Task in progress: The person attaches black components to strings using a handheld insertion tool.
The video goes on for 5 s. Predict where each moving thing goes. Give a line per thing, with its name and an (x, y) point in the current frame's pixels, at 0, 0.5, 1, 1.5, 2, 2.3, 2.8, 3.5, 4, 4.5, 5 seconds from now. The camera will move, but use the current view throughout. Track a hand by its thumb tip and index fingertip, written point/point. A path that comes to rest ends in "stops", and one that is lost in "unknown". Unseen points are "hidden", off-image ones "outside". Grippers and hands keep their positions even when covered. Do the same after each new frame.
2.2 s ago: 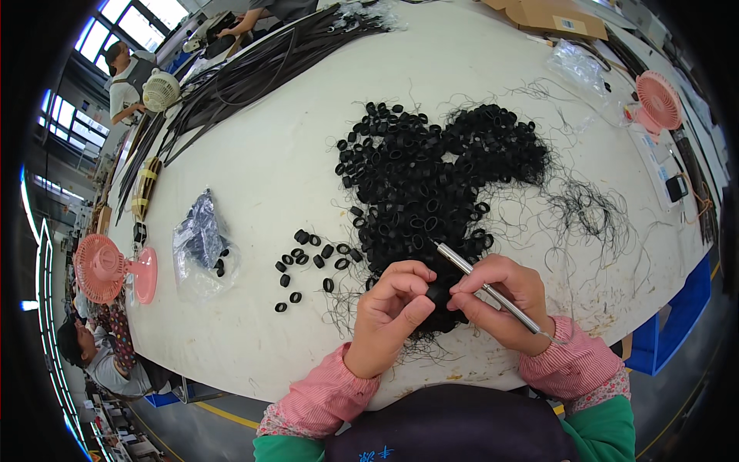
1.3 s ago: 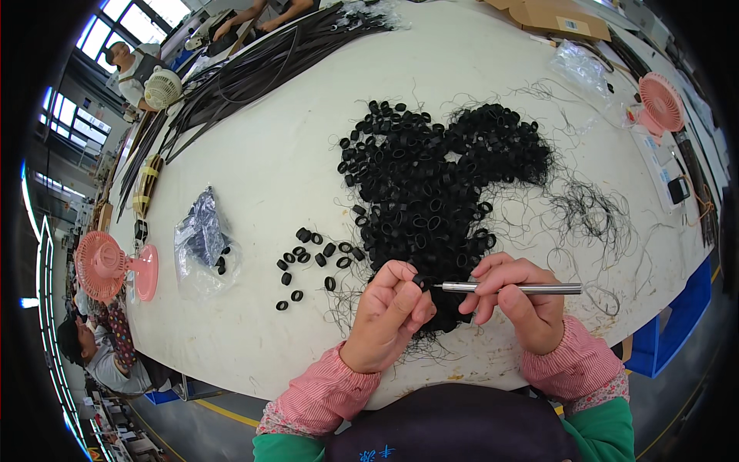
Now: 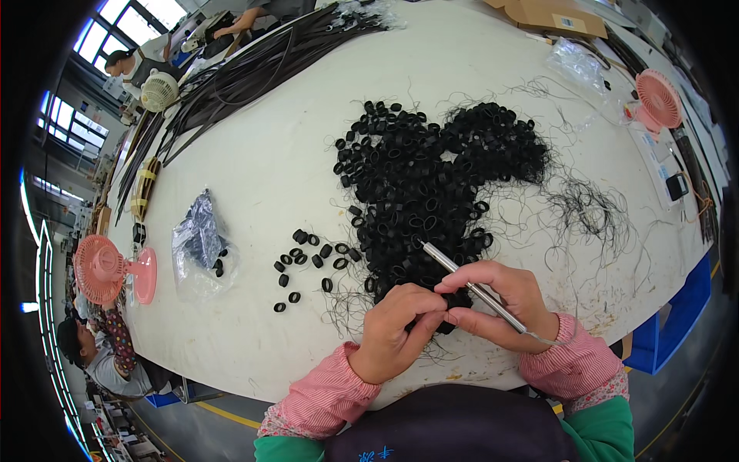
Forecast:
silver pen-shaped metal tool: (473, 288) (471, 302) (483, 288) (492, 281) (481, 291) (469, 301) (480, 295) (520, 286) (519, 285) (482, 291) (494, 278)
small black loop: (446, 303) (449, 302) (452, 301) hidden hidden hidden (447, 305) (431, 287) (435, 291) (448, 306) (382, 276)
left hand: (441, 312)/(444, 304) (444, 316)/(445, 284) (435, 303)/(446, 294) (397, 292)/(391, 251) (406, 295)/(405, 257) (449, 313)/(452, 286) (442, 312)/(446, 304) (428, 296)/(425, 295) (430, 301)/(427, 298) (442, 312)/(438, 303) (345, 259)/(351, 248)
right hand: (456, 316)/(454, 281) (460, 306)/(455, 296) (462, 312)/(465, 289) (473, 287)/(476, 278) (467, 297)/(465, 289) (460, 315)/(454, 302) (457, 316)/(459, 295) (508, 290)/(487, 295) (509, 289)/(485, 293) (460, 304)/(458, 281) (476, 282)/(470, 267)

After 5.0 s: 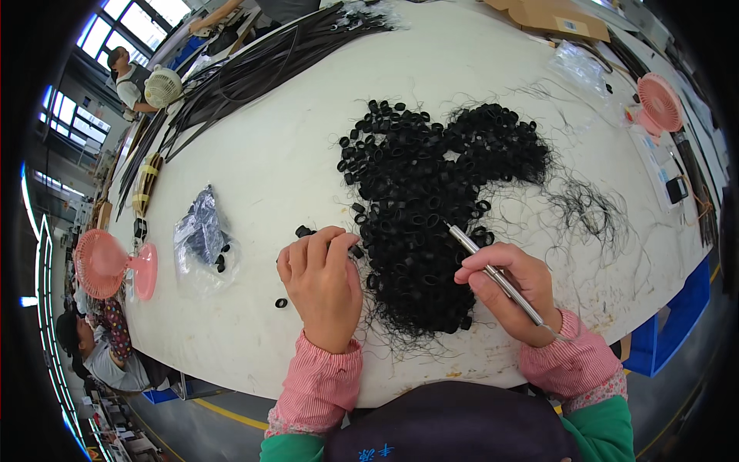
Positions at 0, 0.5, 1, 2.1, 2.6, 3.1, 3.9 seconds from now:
silver pen-shaped metal tool: (495, 275) (500, 272) (488, 288) (481, 296) (520, 274) (515, 278) (473, 299)
small black loop: (385, 272) (326, 242) stops
left hand: (348, 256)/(354, 244) (452, 314)/(460, 295) (433, 309)/(418, 305) (436, 299)/(438, 290) (428, 296)/(427, 290) stops
right hand: (477, 278)/(472, 264) (483, 274)/(475, 262) (466, 304)/(464, 281) (462, 304)/(458, 289) (516, 278)/(490, 278) (509, 279)/(486, 289) (455, 309)/(454, 291)

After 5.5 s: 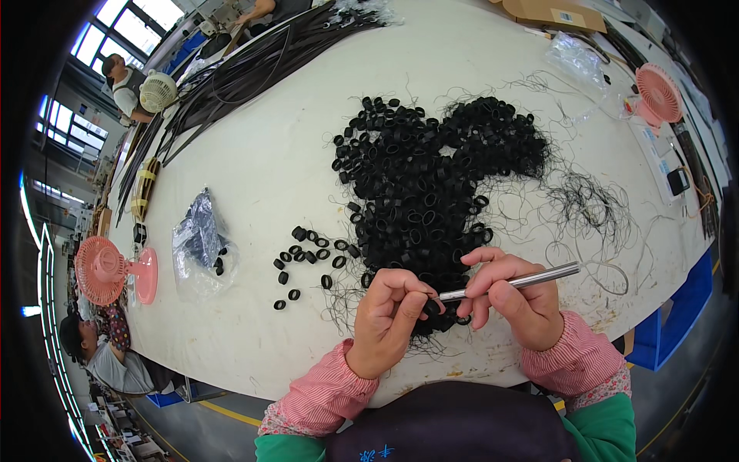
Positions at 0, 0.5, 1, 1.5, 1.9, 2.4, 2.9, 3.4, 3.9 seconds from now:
silver pen-shaped metal tool: (508, 283) (466, 302) (488, 287) (487, 284) (481, 284) (523, 276) (520, 277) (487, 275) (485, 276)
small black loop: hidden (437, 305) (448, 289) (446, 296) (443, 289) (431, 281) (433, 285) (447, 291) (444, 291)
right hand: (498, 291)/(473, 293) (452, 309)/(451, 292) (464, 293)/(469, 275) (458, 303)/(464, 276) (455, 304)/(459, 273) (507, 280)/(490, 274) (509, 281)/(488, 284) (460, 300)/(462, 267) (456, 298)/(461, 266)

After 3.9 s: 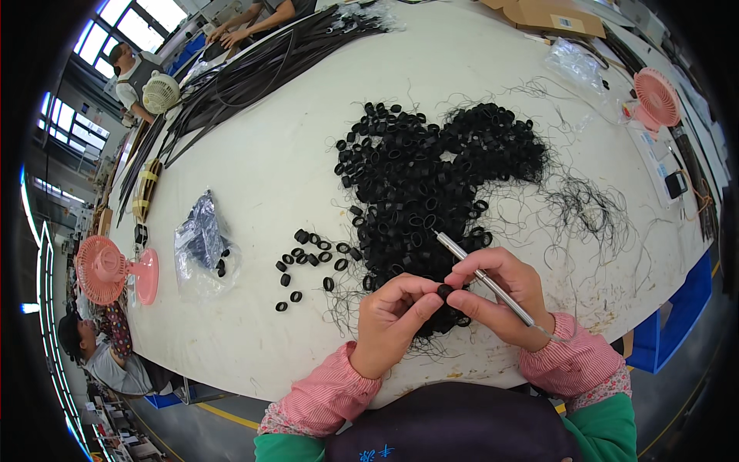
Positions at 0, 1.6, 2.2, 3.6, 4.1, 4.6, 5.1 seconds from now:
silver pen-shaped metal tool: (485, 278) (515, 309) (474, 294) (473, 301) (491, 280) (478, 290) (476, 297)
small black loop: (445, 292) (433, 284) (442, 294) (339, 225) stops
small black loop: hidden hidden hidden (446, 306) (463, 281) (442, 293) (444, 297)
left hand: (437, 300)/(439, 286) (424, 290)/(427, 285) (435, 301)/(431, 289) (443, 305)/(439, 305) (433, 293)/(427, 274) (437, 303)/(432, 297) (434, 301)/(435, 295)
right hand: (457, 300)/(461, 269) (479, 316)/(475, 307) (459, 298)/(456, 279) (455, 310)/(451, 294) (469, 291)/(470, 269) (457, 302)/(455, 286) (460, 296)/(455, 287)

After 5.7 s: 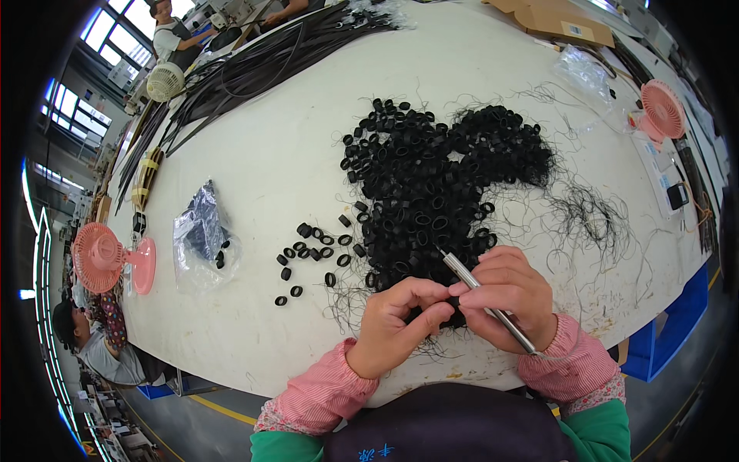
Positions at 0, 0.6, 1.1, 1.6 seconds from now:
silver pen-shaped metal tool: (488, 301) (479, 306) (523, 275) (516, 275)
left hand: (445, 312)/(447, 293) (436, 300)/(440, 292) (427, 295)/(431, 288) (428, 296)/(431, 289)
right hand: (469, 301)/(469, 296) (460, 309)/(463, 302) (521, 279)/(494, 278) (514, 276)/(488, 286)

